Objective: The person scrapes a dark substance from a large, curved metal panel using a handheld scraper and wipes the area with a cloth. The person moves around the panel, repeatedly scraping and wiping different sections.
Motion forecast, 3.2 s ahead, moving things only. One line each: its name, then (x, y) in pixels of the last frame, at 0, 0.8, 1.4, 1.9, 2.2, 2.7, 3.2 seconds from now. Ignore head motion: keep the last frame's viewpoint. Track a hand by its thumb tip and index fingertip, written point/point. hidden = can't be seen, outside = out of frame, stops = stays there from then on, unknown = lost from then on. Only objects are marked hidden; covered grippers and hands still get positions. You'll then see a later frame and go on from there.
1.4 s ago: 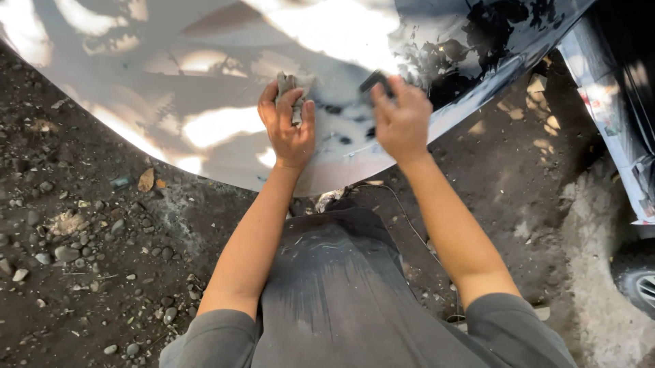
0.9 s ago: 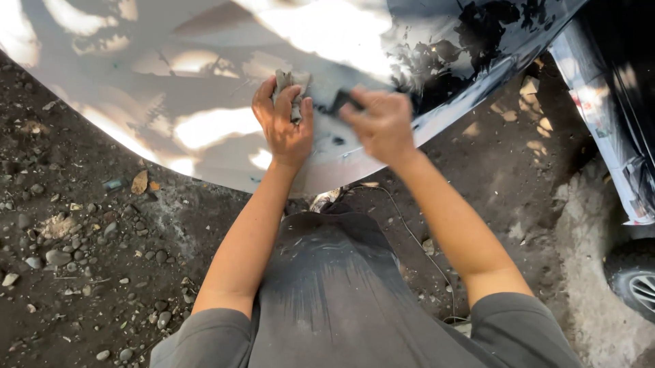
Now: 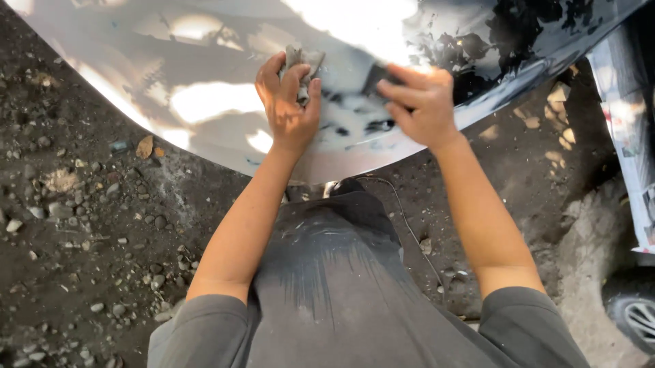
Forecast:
black sanding block: (381, 82) (344, 138) (515, 23) (463, 52) (454, 56) (442, 74) (368, 96)
crumpled gray cloth: (303, 72) (278, 51) hidden hidden hidden hidden hidden
left hand: (316, 78)/(306, 67) (288, 51)/(274, 45) (427, 112)/(387, 80) (415, 116)/(360, 98) (344, 127)/(291, 126) (400, 116)/(349, 100) (377, 100)/(344, 87)
right hand: (369, 109)/(362, 101) (364, 145)/(350, 140) (520, 34)/(524, 6) (470, 64)/(465, 37) (461, 68)/(455, 44) (448, 85)/(442, 61) (412, 132)/(403, 94)

